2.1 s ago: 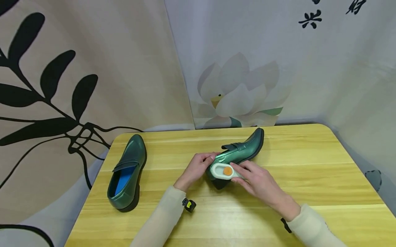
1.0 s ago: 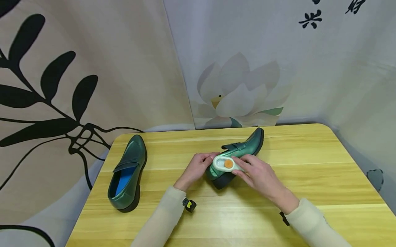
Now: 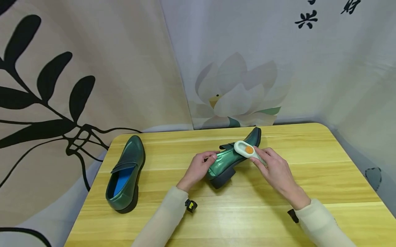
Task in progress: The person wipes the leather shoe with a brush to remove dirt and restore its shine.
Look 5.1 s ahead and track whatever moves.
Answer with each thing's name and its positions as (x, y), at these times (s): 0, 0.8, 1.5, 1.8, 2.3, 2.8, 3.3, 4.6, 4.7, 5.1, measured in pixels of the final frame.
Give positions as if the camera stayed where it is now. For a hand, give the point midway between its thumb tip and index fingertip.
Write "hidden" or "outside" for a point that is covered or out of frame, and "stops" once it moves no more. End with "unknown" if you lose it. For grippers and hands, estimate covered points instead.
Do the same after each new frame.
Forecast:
white shoe brush with orange button: (248, 150) (268, 148) (268, 152) (271, 150) (266, 151) (245, 171) (239, 149) (242, 157) (239, 150) (234, 141)
left hand: (215, 155) (211, 159) (212, 163) (213, 164) (216, 166) (217, 157) stops
right hand: (250, 153) (267, 152) (268, 156) (271, 154) (266, 156) (246, 174) (238, 153) (240, 161) (238, 155) (233, 147)

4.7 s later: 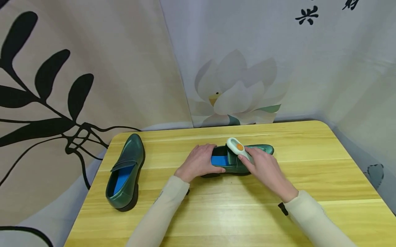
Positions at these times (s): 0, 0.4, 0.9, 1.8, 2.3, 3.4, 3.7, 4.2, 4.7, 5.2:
green leather loafer: (234, 161) (235, 160) (234, 162) (235, 159) (234, 159) (233, 155) (229, 149) (228, 151) (230, 153) (230, 154)
white shoe brush with orange button: (239, 148) (235, 139) (242, 154) (251, 165) (246, 148) (249, 152) (247, 160) (240, 146) (236, 136) (245, 152)
left hand: (217, 158) (217, 157) (217, 158) (217, 157) (217, 158) (215, 153) (212, 148) (215, 151) stops
right hand: (238, 153) (233, 145) (241, 158) (250, 172) (244, 157) (247, 161) (244, 165) (238, 153) (235, 143) (243, 162)

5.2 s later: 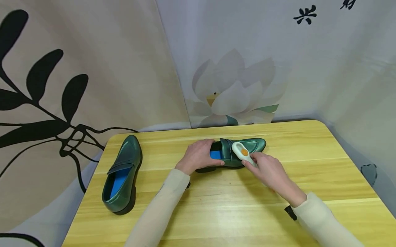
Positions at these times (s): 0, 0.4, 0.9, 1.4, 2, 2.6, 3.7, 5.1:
white shoe brush with orange button: (244, 153) (244, 155) (233, 136) (240, 145) (244, 160) (249, 149) (255, 146) (254, 142)
right hand: (242, 162) (242, 160) (231, 143) (238, 152) (242, 166) (246, 157) (254, 153) (253, 147)

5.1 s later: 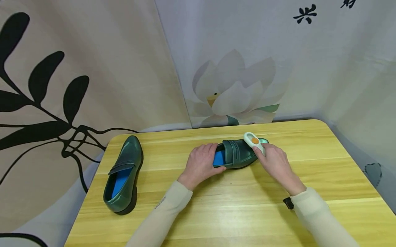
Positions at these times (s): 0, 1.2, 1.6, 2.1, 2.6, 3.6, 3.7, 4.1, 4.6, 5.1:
white shoe brush with orange button: (254, 142) (273, 142) (256, 151) (260, 150) (271, 143) (274, 141) (275, 140) (278, 138) (277, 139) (263, 139)
left hand: (218, 156) (217, 155) (217, 154) (216, 153) (216, 152) (215, 153) (215, 152) (215, 155) (211, 149) (211, 149)
right hand: (254, 147) (270, 151) (256, 159) (260, 156) (270, 148) (272, 146) (273, 145) (275, 143) (275, 145) (262, 144)

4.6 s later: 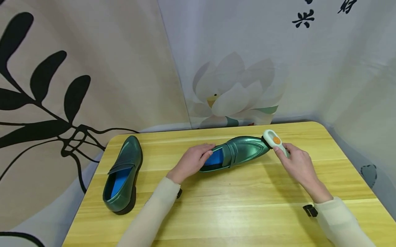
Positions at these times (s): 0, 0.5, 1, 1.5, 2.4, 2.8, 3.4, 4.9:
white shoe brush with orange button: (276, 141) (262, 140) (256, 141) (262, 141) (283, 145) (269, 143) (256, 141) (250, 146)
left hand: (210, 149) (210, 150) (209, 151) (209, 151) (207, 154) stops
right hand: (274, 146) (261, 146) (256, 146) (261, 146) (281, 150) (269, 146) (257, 144) (251, 150)

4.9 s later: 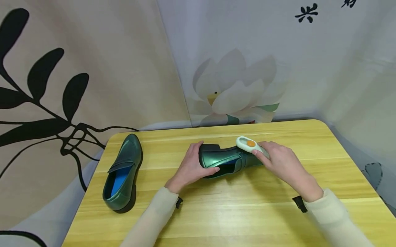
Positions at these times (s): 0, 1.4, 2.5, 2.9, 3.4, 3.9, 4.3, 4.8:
green leather loafer: (234, 159) (234, 150) (240, 143) (239, 146) (239, 146) (235, 154) stops
white shoe brush with orange button: (251, 145) (254, 140) (238, 149) (226, 154) (223, 150) (234, 145) (248, 143) (233, 143)
right hand: (252, 149) (253, 144) (238, 155) (229, 158) (226, 153) (236, 149) (248, 146) (234, 147)

